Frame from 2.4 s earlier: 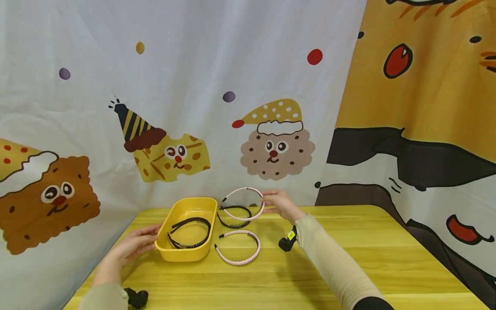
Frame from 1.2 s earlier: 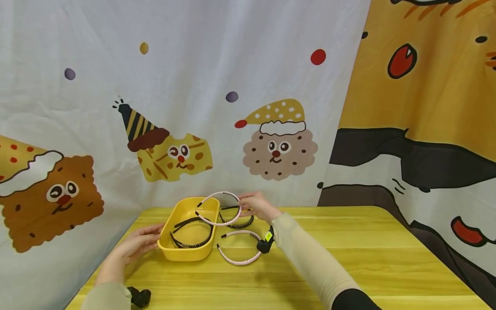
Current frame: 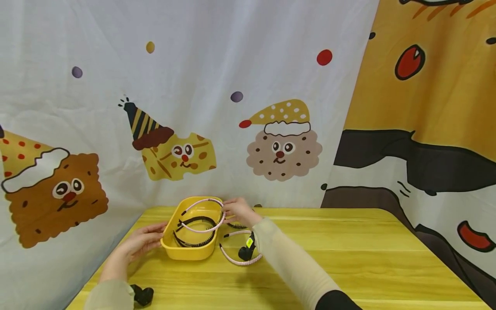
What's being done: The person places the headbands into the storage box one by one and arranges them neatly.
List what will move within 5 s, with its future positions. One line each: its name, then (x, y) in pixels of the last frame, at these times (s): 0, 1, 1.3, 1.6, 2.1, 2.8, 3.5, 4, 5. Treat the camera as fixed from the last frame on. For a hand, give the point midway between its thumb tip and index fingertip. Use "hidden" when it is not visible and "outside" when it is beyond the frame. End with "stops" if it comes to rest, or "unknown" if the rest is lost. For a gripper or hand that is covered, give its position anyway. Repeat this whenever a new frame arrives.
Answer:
pink toothed headband: (203, 215) (197, 221) (195, 222) (194, 224) (193, 231) stops
right hand: (222, 208) (215, 212) (213, 214) (211, 215) (210, 216) (226, 209) (260, 223) (267, 238) (262, 244)

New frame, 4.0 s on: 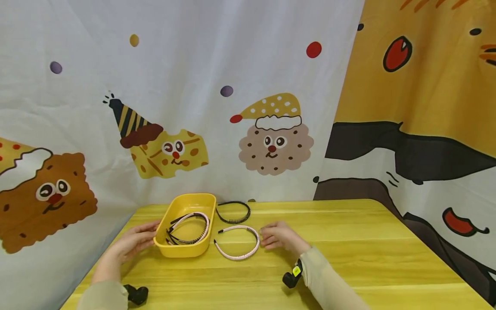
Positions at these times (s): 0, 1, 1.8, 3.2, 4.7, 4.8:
pink toothed headband: (237, 243) (236, 242) (234, 244) (234, 245) (249, 223) (249, 223)
right hand: (261, 233) (256, 239) (253, 242) (254, 239) (269, 218) (269, 217)

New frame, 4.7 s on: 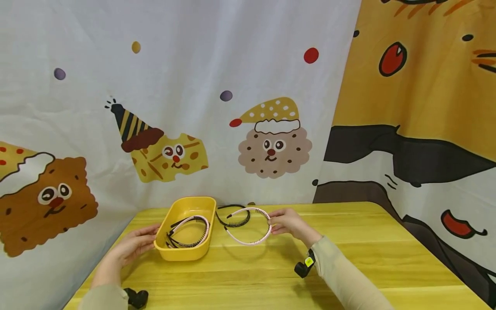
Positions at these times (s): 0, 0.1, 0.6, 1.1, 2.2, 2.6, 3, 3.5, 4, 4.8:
pink toothed headband: (249, 226) (249, 225) (248, 223) (245, 220) (234, 218) (228, 218) (222, 217) (213, 215) (203, 216) (193, 219)
right hand: (269, 220) (269, 220) (267, 216) (264, 213) (254, 213) (248, 212) (241, 210) (234, 208) (224, 208) (213, 209)

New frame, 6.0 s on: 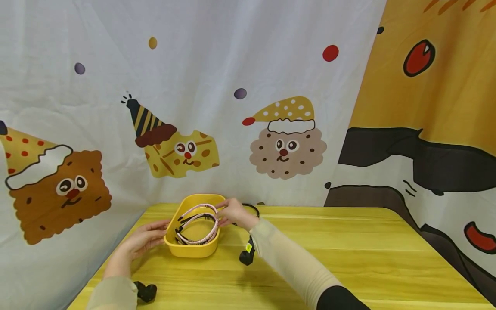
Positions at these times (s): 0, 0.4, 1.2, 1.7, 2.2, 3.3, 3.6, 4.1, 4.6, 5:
right hand: (214, 213) (213, 216) (225, 209) (247, 202) (261, 209) (256, 214) (256, 215) (257, 215) (262, 217) (266, 219)

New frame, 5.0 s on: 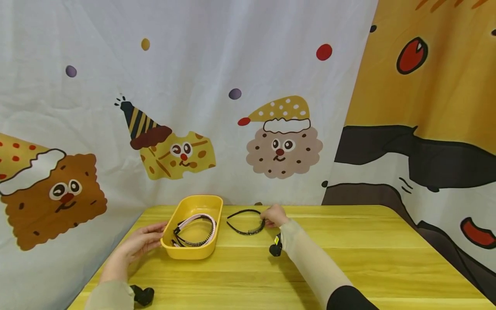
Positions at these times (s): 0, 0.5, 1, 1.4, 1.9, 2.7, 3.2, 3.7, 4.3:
black toothed headband: (246, 221) (249, 223) (253, 226) (254, 227) (257, 223) (257, 218) (255, 216) (254, 214) (252, 209)
right hand: (263, 219) (266, 218) (269, 218) (271, 218) (273, 215) (274, 211) (273, 209) (272, 207) (270, 204)

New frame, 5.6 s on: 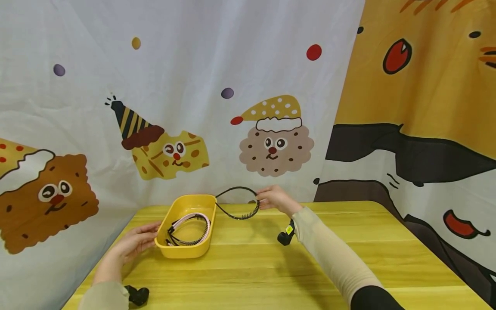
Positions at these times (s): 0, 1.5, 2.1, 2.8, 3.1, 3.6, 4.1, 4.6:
black toothed headband: (238, 202) (213, 208) (200, 213) (192, 219) (190, 221) (188, 226) stops
right hand: (257, 196) (231, 199) (218, 204) (209, 210) (207, 211) (205, 212) (205, 212) (210, 210)

